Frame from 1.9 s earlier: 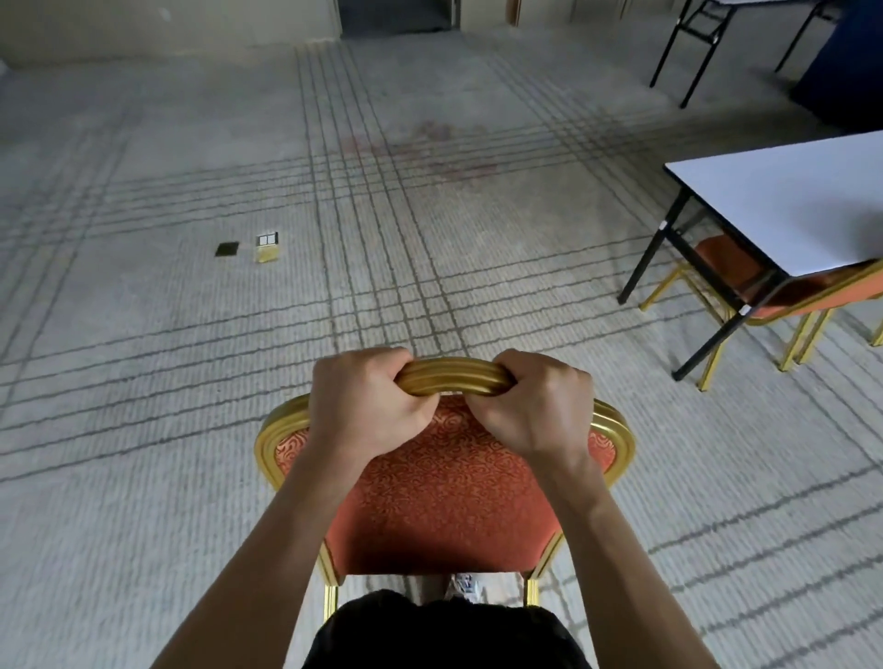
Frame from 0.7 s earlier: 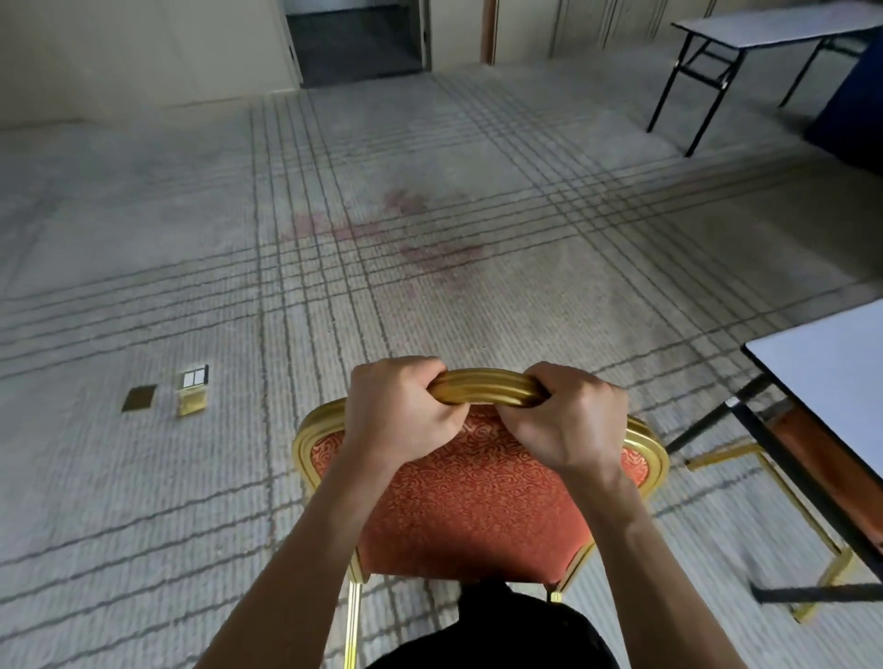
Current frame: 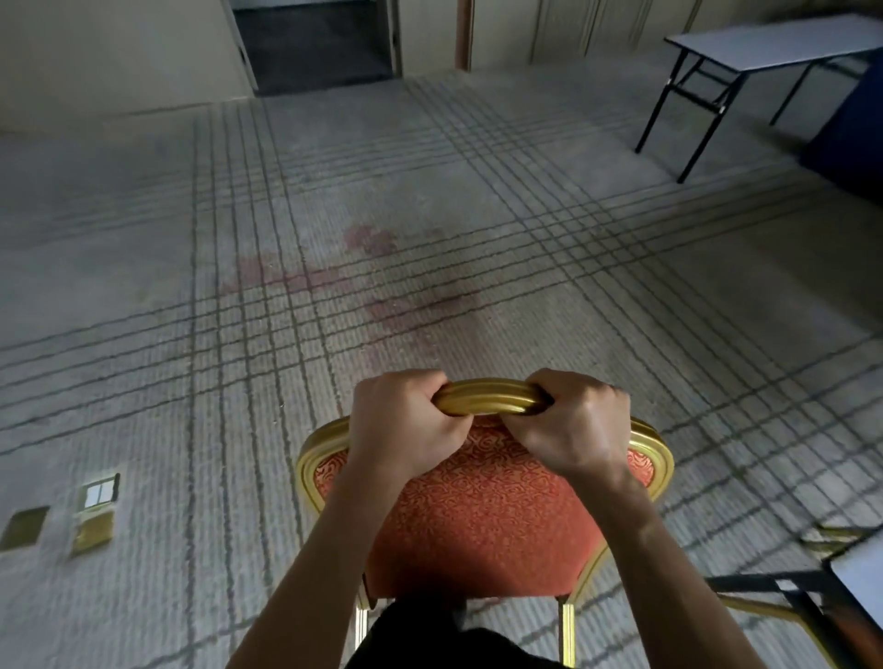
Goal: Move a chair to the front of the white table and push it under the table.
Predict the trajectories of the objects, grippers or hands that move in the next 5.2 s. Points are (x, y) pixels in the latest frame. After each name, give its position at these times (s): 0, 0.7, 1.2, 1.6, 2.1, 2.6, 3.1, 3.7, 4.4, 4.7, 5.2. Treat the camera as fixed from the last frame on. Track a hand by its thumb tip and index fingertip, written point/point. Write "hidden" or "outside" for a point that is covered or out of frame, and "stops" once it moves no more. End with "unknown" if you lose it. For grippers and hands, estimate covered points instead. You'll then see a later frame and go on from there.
orange banquet chair with gold frame: (483, 508) (476, 196) (476, 101) (481, 53) (522, 25) (544, 7) outside outside outside outside outside
left hand: (461, 405)/(422, 413) (469, 152)/(450, 147) (469, 74)/(455, 67) (482, 32)/(469, 22) (522, 9)/(514, 1) outside outside outside outside outside outside
right hand: (515, 402)/(531, 406) (499, 150)/(510, 158) (493, 71)/(503, 76) (500, 31)/(508, 37) (539, 8)/(543, 14) outside outside outside outside outside outside

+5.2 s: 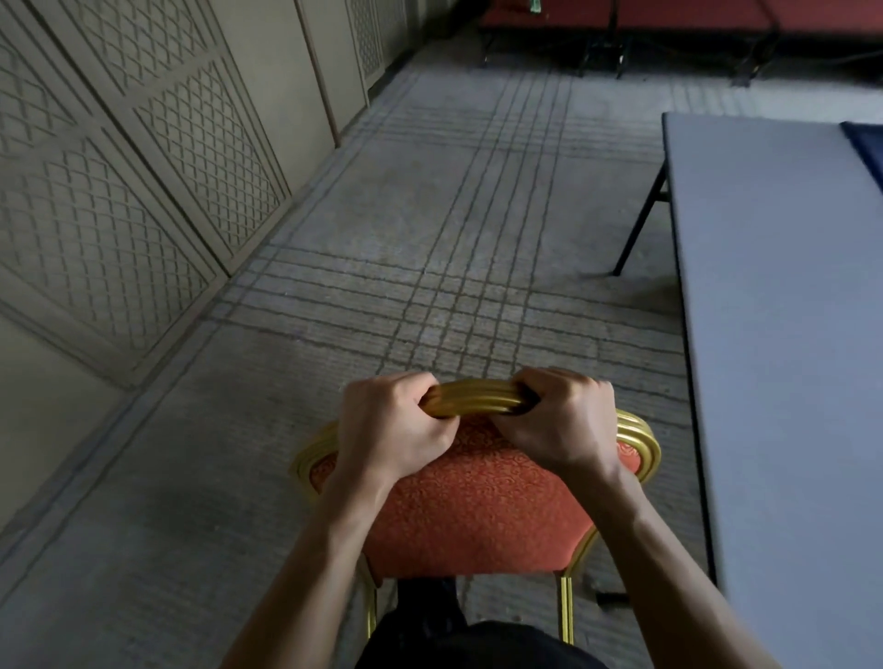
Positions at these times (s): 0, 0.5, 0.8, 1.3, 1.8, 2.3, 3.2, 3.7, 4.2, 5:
orange banquet chair with gold frame: (476, 497) (484, 261) (522, 197) (558, 127) (593, 80) (657, 81) (682, 77) (672, 80) (618, 97) (568, 127)
left hand: (442, 411)/(419, 416) (494, 206)/(473, 207) (531, 154)/(512, 156) (570, 97)/(556, 93) (617, 54)/(607, 55) (686, 61)/(683, 62) (708, 67)/(711, 66) (698, 70)/(697, 70) (626, 86)/(631, 91) (544, 125)/(559, 130)
right hand: (493, 400)/(527, 408) (522, 214)/(542, 222) (550, 161)/(569, 170) (588, 97)/(604, 106) (627, 62)/(638, 70) (695, 69)/(700, 81) (711, 76)/(711, 83) (702, 75)/(701, 88) (628, 89)/(629, 101) (546, 122)/(555, 128)

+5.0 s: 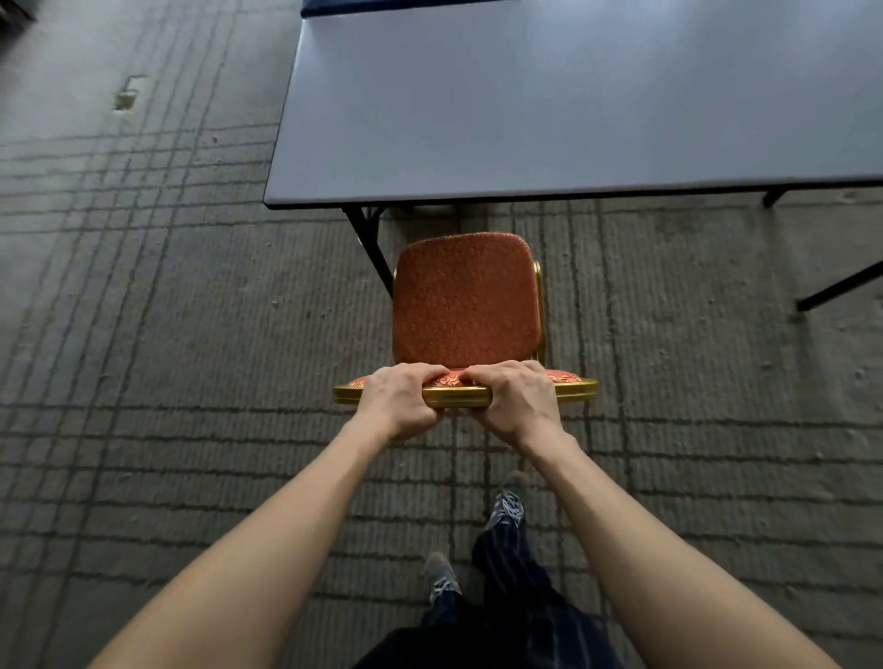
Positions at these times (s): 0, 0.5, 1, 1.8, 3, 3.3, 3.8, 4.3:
orange banquet chair with gold frame: (466, 345) (458, 391) (459, 363) (440, 249) (438, 154) (437, 157) (434, 147) (459, 153)
left hand: (443, 401)/(450, 367) (411, 409)/(377, 401) (407, 357)/(425, 371) (411, 274)/(410, 274) (405, 158)/(398, 168) (407, 162)/(400, 173) (414, 143)/(442, 186) (662, 108)/(690, 151)
right hand: (458, 395)/(460, 373) (492, 418)/(488, 411) (503, 368)/(494, 384) (485, 269)/(472, 280) (473, 167)/(463, 178) (476, 166)/(466, 180) (500, 151)/(476, 182) (762, 177)/(731, 173)

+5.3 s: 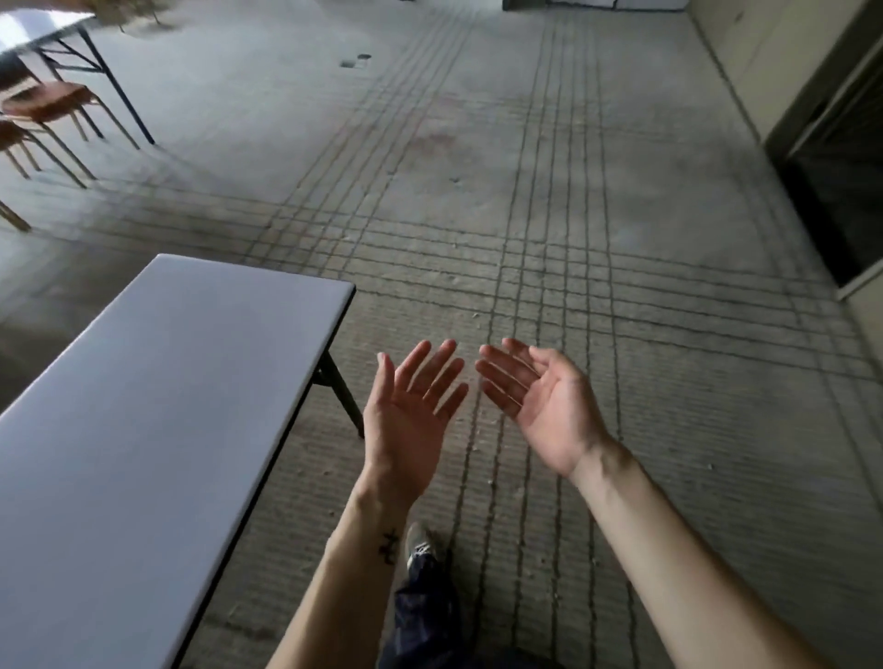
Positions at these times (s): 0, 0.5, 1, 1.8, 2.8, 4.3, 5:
left hand: (389, 354)/(434, 348) (427, 154)/(458, 167) (431, 57)/(455, 68) outside outside outside outside
right hand: (526, 351)/(502, 341) (532, 174)/(513, 171) (503, 61)/(485, 65) outside outside outside outside

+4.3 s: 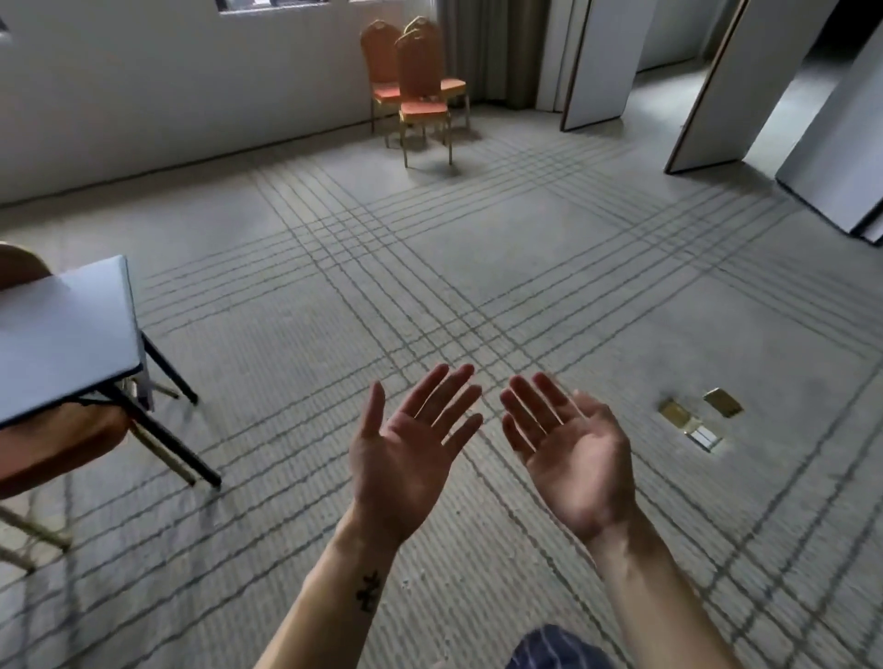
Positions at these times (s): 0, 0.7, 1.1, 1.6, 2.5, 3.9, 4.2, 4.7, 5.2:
left hand: (385, 378)/(450, 370) (409, 169)/(431, 171) (372, 131)/(390, 133) (352, 80)/(366, 84) (322, 46)/(332, 50) (320, 13)/(329, 16) (321, 6)/(330, 10) outside/(345, 3) outside/(367, 4)
right hand: (569, 390)/(532, 375) (483, 162)/(463, 160) (434, 124)/(420, 124) (396, 78)/(387, 80) (354, 44)/(347, 47) (343, 11)/(339, 15) (342, 7)/(340, 12) outside outside/(374, 3)

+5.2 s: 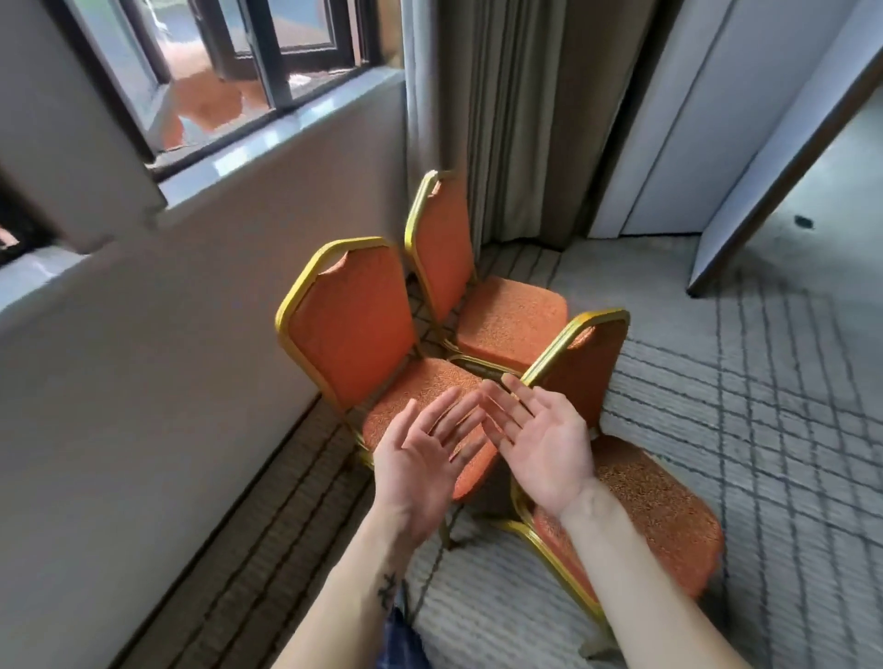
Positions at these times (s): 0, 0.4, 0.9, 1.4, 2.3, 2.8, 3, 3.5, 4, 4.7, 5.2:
orange banquet chair with gold frame: (607, 462) (607, 462) (607, 462) (607, 462) (645, 497) (676, 530) (706, 545) (715, 540) (735, 544) (822, 664) outside
left hand: (420, 400)/(460, 393) (457, 303)/(492, 312) (533, 282)/(556, 294) (561, 289)/(579, 304) (645, 301)/(663, 326) (784, 358)/(805, 379) (839, 398)/outside outside outside outside outside
right hand: (534, 387)/(501, 377) (546, 327)/(523, 319) (588, 310)/(573, 303) (586, 314)/(582, 308) (638, 340)/(661, 344) (771, 405)/(803, 414) (815, 417)/(836, 428) outside outside outside outside

